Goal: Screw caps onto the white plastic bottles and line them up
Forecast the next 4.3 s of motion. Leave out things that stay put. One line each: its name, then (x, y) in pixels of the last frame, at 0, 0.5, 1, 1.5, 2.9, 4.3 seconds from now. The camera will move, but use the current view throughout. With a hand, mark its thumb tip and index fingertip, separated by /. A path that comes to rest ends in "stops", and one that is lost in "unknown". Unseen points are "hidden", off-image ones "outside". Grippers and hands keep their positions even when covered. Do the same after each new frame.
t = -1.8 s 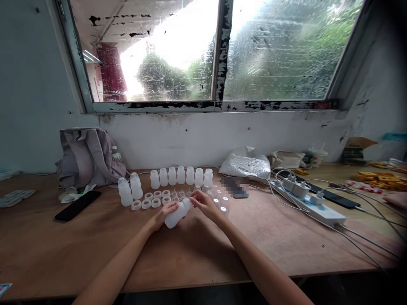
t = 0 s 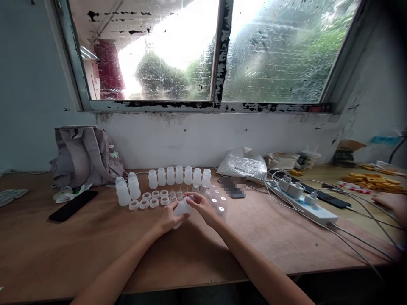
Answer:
white plastic bottle: (180, 213) (179, 206) (177, 204) (179, 204) (183, 206) (145, 185)
clear dome cap: (214, 203) (214, 203) (208, 196) (191, 193) (183, 192) hidden
left hand: (188, 213)/(185, 206) (186, 210)/(181, 198) stops
right hand: (188, 200)/(185, 195) (190, 198)/(186, 193) (209, 200)/(207, 196) (196, 191)/(193, 187) (182, 213)/(186, 192) (183, 213)/(181, 208)

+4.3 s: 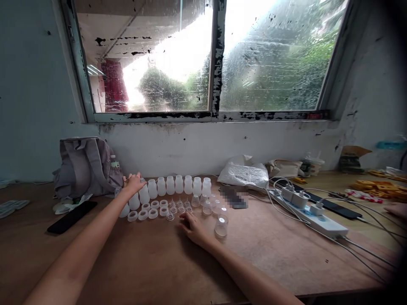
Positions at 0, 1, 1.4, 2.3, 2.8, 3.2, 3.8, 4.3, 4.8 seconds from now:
white plastic bottle: (153, 190) (153, 190) (153, 190) (153, 190) (153, 190) (153, 190) (153, 190) (154, 190) (174, 217)
white screw collar: (163, 212) (163, 211) (166, 214) (170, 216) (174, 213) (176, 216) (180, 211) (180, 209) (183, 200)
clear silicone nipple: (170, 215) (169, 216) (168, 220) (169, 218) (173, 213) (175, 213) (181, 209) (181, 208) (183, 198)
left hand: (146, 182)/(141, 179) (164, 214)/(165, 209) (167, 217)/(167, 210) (168, 209)/(169, 212) (172, 215)/(174, 211) (169, 222)/(174, 213) (166, 193)/(161, 184) (158, 189)/(157, 188) (177, 210)/(172, 199)
right hand: (182, 225)/(180, 220) (171, 220)/(171, 216) (175, 221)/(171, 218) (174, 221)/(169, 210) (177, 214)/(178, 212) (177, 215)/(178, 212) (183, 213)/(179, 210) (181, 211)/(177, 207) (185, 199)/(184, 194)

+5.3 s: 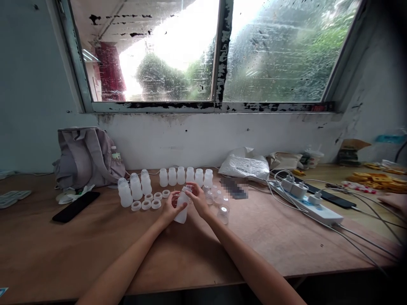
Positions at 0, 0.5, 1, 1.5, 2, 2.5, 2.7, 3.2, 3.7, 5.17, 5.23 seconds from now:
clear dome cap: hidden hidden hidden hidden hidden hidden hidden hidden (214, 195) (189, 190) (190, 190)
left hand: (186, 203)/(180, 194) (187, 206)/(187, 200) (190, 209)/(188, 202) (190, 210)/(188, 203) (191, 210)/(189, 203) (191, 210)/(188, 201) (187, 206)/(188, 203) (187, 202)/(187, 200) (186, 205)/(183, 199) (187, 206)/(187, 199) (187, 206)/(186, 200)
right hand: (186, 191)/(186, 185) (189, 190)/(187, 178) (189, 188)/(186, 189) (193, 190)/(191, 190) (192, 189)/(191, 191) (190, 196)/(186, 191) (187, 194)/(185, 190) (187, 193)/(187, 189) (213, 204)/(212, 197) (192, 187)/(190, 188) (192, 186)/(191, 189)

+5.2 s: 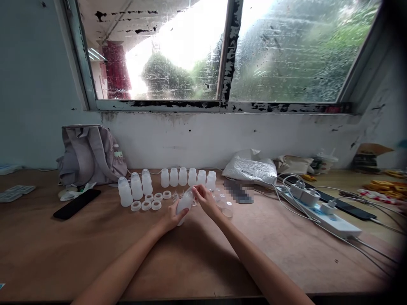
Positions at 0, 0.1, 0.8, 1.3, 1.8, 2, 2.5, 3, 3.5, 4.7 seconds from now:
white plastic bottle: (184, 206) (184, 206) (184, 208) (178, 209) (177, 208) (167, 183) (157, 182) stops
white screw collar: (189, 196) (189, 196) (189, 195) (177, 197) (175, 193) (172, 189) (164, 180) (156, 172) stops
white screw collar: (156, 205) (156, 205) (156, 205) (156, 205) (156, 205) (156, 205) (156, 205) (162, 204) (167, 204) (176, 209)
clear silicone nipple: hidden hidden hidden hidden hidden hidden hidden (193, 202) (190, 203) (180, 210)
clear dome cap: (191, 192) (191, 193) (191, 191) (177, 192) (175, 188) (163, 168) (159, 168) (156, 169) stops
left hand: (188, 209)/(188, 202) (188, 209)/(188, 202) (187, 208)/(187, 202) (182, 216)/(180, 202) (178, 187)/(178, 183) (167, 168)/(164, 164) (159, 170)/(157, 169) (162, 193)/(159, 192) (171, 206)/(170, 206) (176, 204)/(177, 207)
right hand: (194, 189)/(192, 191) (194, 189)/(192, 191) (189, 199)/(189, 189) (187, 202)/(182, 203) (187, 202)/(184, 206) (186, 203)/(183, 206) (186, 204)/(183, 207) (195, 202)/(194, 197) (191, 203)/(192, 201) (183, 212)/(180, 207)

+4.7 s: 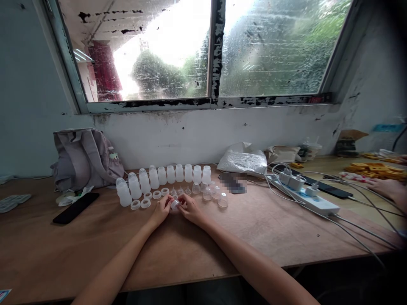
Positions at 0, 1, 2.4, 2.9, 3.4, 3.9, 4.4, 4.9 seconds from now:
white plastic bottle: (162, 175) (162, 175) (170, 185) (179, 202) (179, 201) (175, 200) stops
white screw collar: (174, 204) (180, 204) (186, 196) (189, 190) (188, 191) (182, 194) stops
clear silicone nipple: (177, 204) (181, 202) (186, 194) (190, 188) (190, 189) (185, 192) stops
left hand: (174, 200)/(175, 202) (178, 210)/(179, 204) (168, 180)/(168, 178) (180, 199)/(173, 186) (182, 203)/(180, 193) (180, 201)/(177, 193) stops
right hand: (181, 206)/(178, 202) (185, 204)/(184, 201) (187, 199)/(184, 192) (194, 188)/(192, 183) (193, 188)/(190, 184) (186, 194)/(183, 189) (188, 191)/(187, 191) (187, 192)/(187, 194)

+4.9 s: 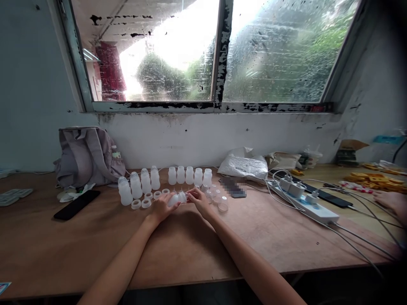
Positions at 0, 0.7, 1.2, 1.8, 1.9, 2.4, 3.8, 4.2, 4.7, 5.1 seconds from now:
white plastic bottle: (174, 201) (175, 202) (175, 208) (179, 203) (178, 207) (176, 209) (181, 204) stops
clear dome cap: hidden hidden (207, 194) (207, 194) (207, 194) (207, 194) (192, 192) (190, 196) stops
left hand: (178, 203)/(176, 194) (179, 205)/(177, 196) (177, 197)/(182, 201) (187, 207)/(183, 197) (184, 204)/(184, 199) (182, 202)/(184, 207) (186, 212)/(183, 199) (186, 211)/(183, 200) stops
right hand: (189, 194)/(189, 195) (188, 194)/(192, 201) (186, 196)/(181, 195) (185, 195)/(183, 194) (186, 197)/(181, 192) (186, 196)/(182, 196) (196, 190)/(195, 186) (193, 191)/(192, 189) (193, 193)/(193, 194) (192, 193)/(190, 189)

